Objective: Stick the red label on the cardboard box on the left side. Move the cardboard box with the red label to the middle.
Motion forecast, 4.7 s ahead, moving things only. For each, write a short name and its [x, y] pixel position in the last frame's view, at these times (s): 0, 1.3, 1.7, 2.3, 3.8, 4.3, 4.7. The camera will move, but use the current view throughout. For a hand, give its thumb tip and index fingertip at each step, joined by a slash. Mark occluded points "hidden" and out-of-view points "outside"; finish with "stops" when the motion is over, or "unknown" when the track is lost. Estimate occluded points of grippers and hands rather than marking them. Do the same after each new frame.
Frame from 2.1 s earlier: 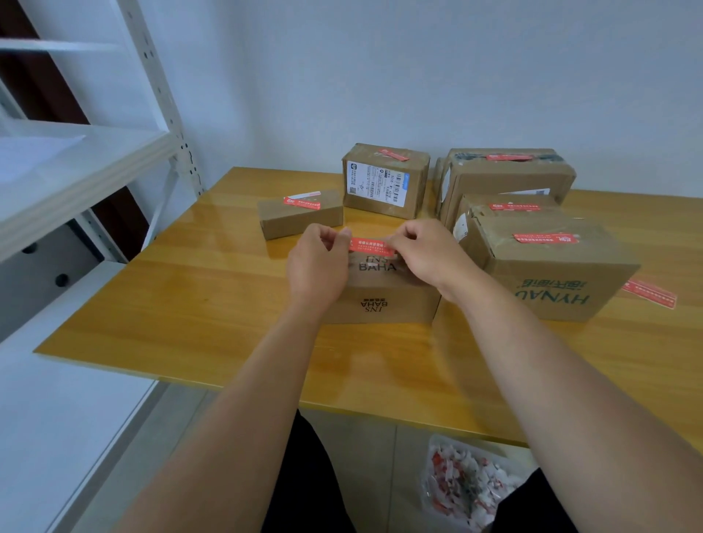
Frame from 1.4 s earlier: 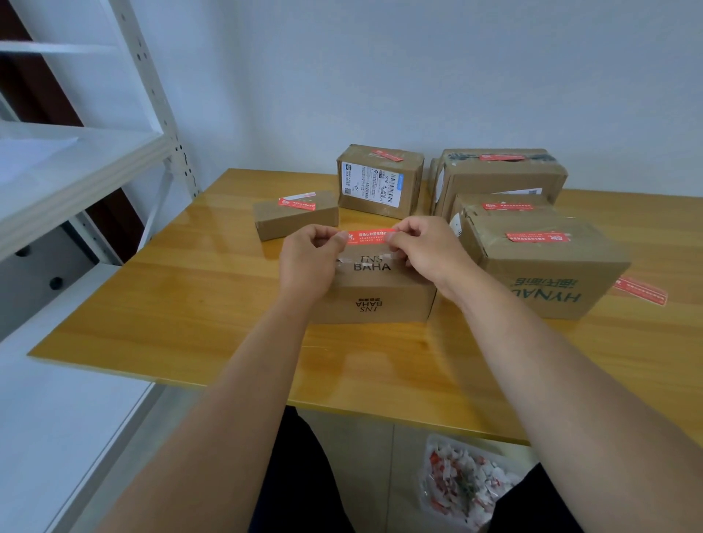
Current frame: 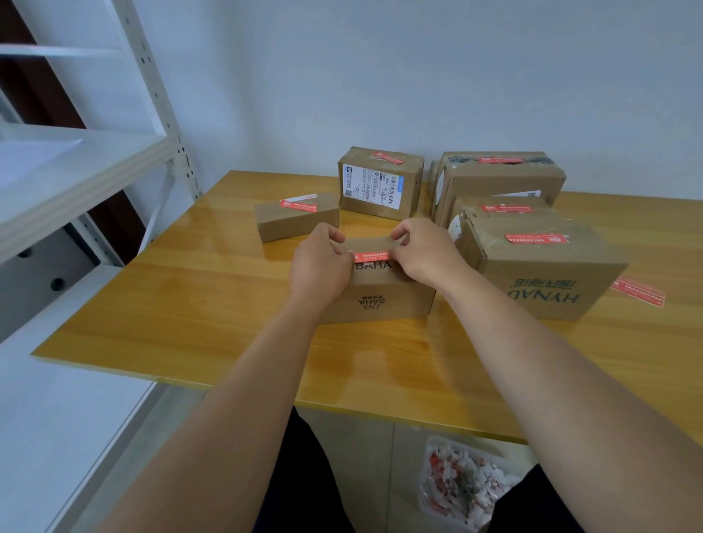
brown INS BAHA cardboard box: [373, 281] [373, 281] [373, 281] [373, 276] [395, 236] [397, 244] [397, 244]
small flat cardboard box: [298, 217] [298, 217] [298, 217] [298, 217] [305, 212] [280, 246] [321, 303]
red label sticker: [371, 256] [375, 261] [374, 260] [374, 259] [398, 223] stops
left hand: [349, 248]/[342, 236] [363, 273]/[360, 259] [369, 276]/[360, 255] [369, 276]/[349, 247] [304, 224]/[290, 193] [286, 254]/[266, 230] [330, 320]/[295, 280]
right hand: [390, 245]/[391, 231] [379, 276]/[384, 260] [382, 275]/[382, 253] [384, 272]/[393, 246] [360, 253]/[365, 211] [342, 269]/[345, 232] [346, 314]/[356, 297]

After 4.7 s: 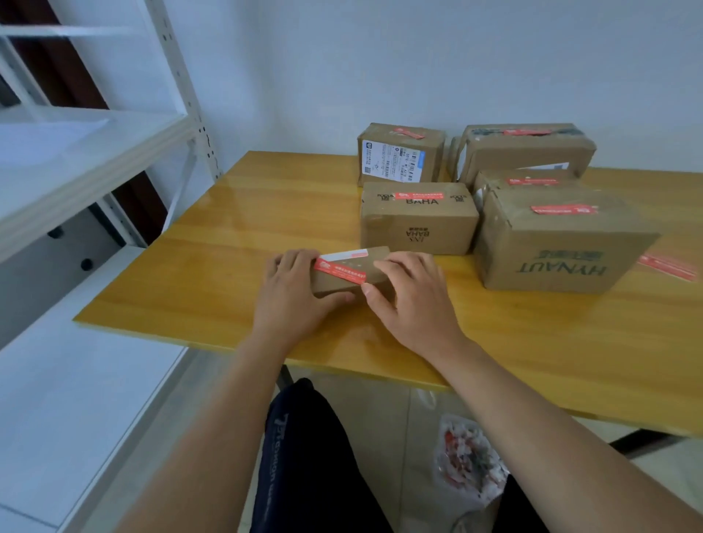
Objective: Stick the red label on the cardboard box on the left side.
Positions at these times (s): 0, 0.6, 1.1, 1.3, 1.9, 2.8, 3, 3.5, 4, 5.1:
small flat cardboard box: [343, 273] [445, 300] [438, 300] stops
red label sticker: [341, 271] [341, 271] [435, 288] [439, 288] [440, 291] [435, 268] [438, 268] [440, 261] [439, 269] [436, 287]
left hand: [352, 290]/[316, 252] [418, 275]/[419, 275] [407, 263]/[405, 266] [411, 266]/[412, 272] [423, 277]/[422, 275] [424, 268]/[424, 265] [433, 265]/[424, 263] [424, 251]/[422, 254] [412, 261]/[411, 255] [406, 274]/[409, 279]
right hand: [368, 283]/[377, 268] [462, 296]/[463, 293] [452, 301]/[459, 292] [455, 301]/[461, 292] [452, 302]/[460, 293] [450, 298]/[459, 290] [439, 292]/[459, 268] [453, 254]/[447, 245] [460, 259]/[451, 263] [451, 275]/[453, 259]

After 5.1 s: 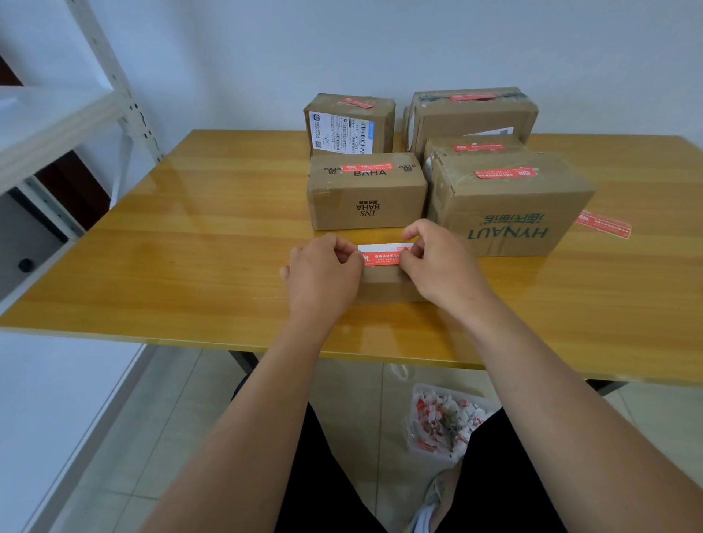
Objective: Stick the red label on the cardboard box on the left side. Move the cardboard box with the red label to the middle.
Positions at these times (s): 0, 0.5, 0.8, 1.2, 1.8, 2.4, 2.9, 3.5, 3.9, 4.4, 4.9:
small flat cardboard box: [382, 273] [382, 273] [382, 273] [382, 273] [380, 266] [380, 267] [380, 267] [376, 227] [365, 196] [358, 173] [358, 173]
cardboard box with white and blue shipping label: [349, 125] [349, 125] [349, 125] [349, 125] [349, 125] [349, 125] [349, 125] [349, 125] [349, 125] [352, 120] [313, 130]
red label sticker: [381, 258] [381, 257] [380, 258] [381, 259] [383, 256] [383, 257] [385, 257] [361, 176] stops
left hand: [354, 249]/[357, 253] [354, 248]/[357, 258] [354, 250]/[356, 255] [349, 253]/[359, 245] [379, 290]/[370, 263] [380, 293]/[367, 261] [385, 293]/[365, 261] [366, 250]/[366, 220] [324, 132]/[324, 115] [344, 131]/[341, 102] [314, 132]/[289, 108]
right hand: [399, 247]/[401, 230] [400, 246]/[402, 225] [400, 249]/[402, 229] [408, 249]/[405, 241] [398, 276]/[405, 251] [390, 282]/[403, 254] [396, 277]/[410, 252] [381, 248]/[403, 210] [369, 221]/[374, 183] [359, 225]/[367, 178] [355, 224]/[366, 181]

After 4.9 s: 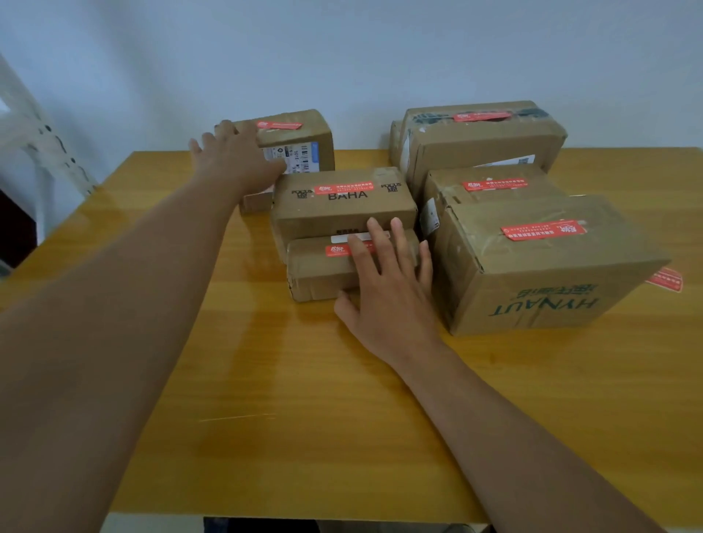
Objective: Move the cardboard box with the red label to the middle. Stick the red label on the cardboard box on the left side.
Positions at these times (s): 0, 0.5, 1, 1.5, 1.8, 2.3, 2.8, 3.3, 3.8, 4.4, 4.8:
cardboard box with white and blue shipping label: [280, 157] [225, 195] [177, 291] [348, 356] [366, 344] [356, 340] [362, 342] [362, 353] [351, 353] stops
red label sticker: [278, 126] [278, 126] [278, 126] [278, 126] [369, 253] [372, 264] [334, 237] [313, 221] [352, 262] [350, 250] [353, 259]
left hand: [281, 161]/[247, 131] [238, 192]/[196, 162] [181, 288]/[141, 249] [347, 375]/[339, 313] [376, 319]/[362, 300] [415, 294]/[397, 298] [330, 244]/[344, 274] [292, 240]/[322, 271] [364, 307]/[404, 312] [316, 265]/[325, 269] [304, 275]/[318, 277]
right hand: [341, 291]/[352, 232] [359, 284]/[359, 275] [340, 298]/[342, 282] [377, 335]/[395, 261] [386, 368]/[449, 274] [382, 372]/[437, 288] [384, 375]/[441, 288] [410, 361]/[452, 278] [382, 284]/[379, 282] [393, 275]/[396, 302] [389, 266]/[402, 308]

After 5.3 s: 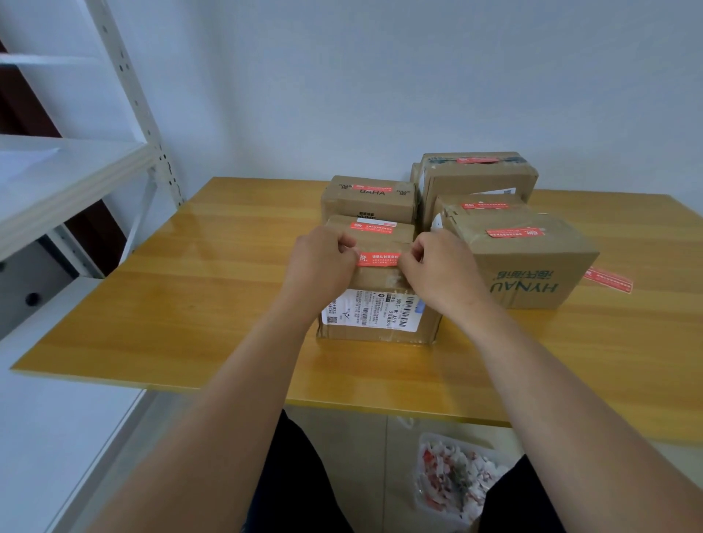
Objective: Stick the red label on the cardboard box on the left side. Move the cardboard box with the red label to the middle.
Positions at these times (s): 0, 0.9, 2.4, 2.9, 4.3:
cardboard box with white and blue shipping label: [379, 292] [379, 292] [377, 290] [363, 277] [295, 163]
red label sticker: [378, 259] [376, 261] [378, 261] [292, 183] [292, 183]
left hand: [352, 244]/[355, 241] [338, 246]/[352, 243] [381, 291]/[357, 255] [381, 286]/[361, 239] [293, 156]/[285, 106]
right hand: [405, 248]/[414, 269] [403, 254]/[411, 251] [387, 286]/[408, 265] [441, 261]/[460, 233] [304, 118]/[336, 134]

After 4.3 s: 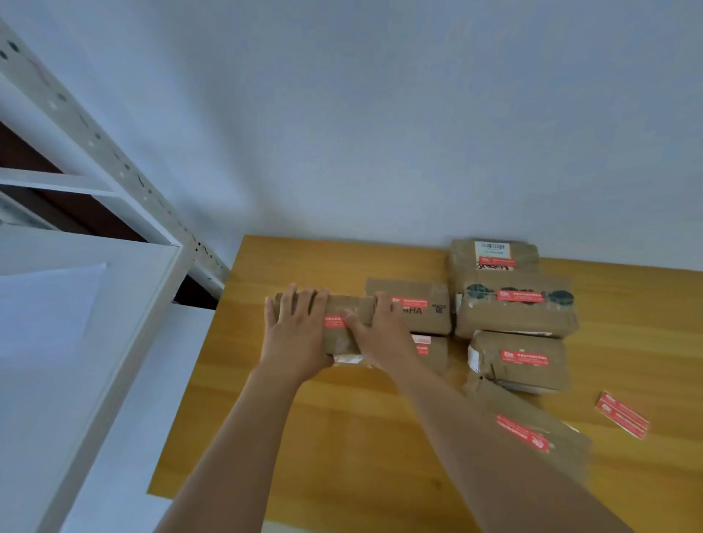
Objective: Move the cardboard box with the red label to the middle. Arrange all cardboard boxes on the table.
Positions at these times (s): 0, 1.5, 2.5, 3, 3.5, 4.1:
cardboard box with white and blue shipping label: [335, 327] [328, 315] stops
long cardboard box with barcode label on top: [494, 258] [496, 256] [489, 248] [470, 257] [434, 321] [406, 362]
left hand: [336, 353]/[324, 286] [440, 306]/[429, 278] [480, 243]/[453, 248] [475, 248]/[423, 258] [436, 323]/[381, 324] [374, 362]/[349, 374]
right hand: [345, 309]/[375, 293] [481, 265]/[497, 257] [524, 250]/[538, 247] [505, 257]/[537, 238] [462, 322]/[509, 316] [447, 366]/[475, 350]

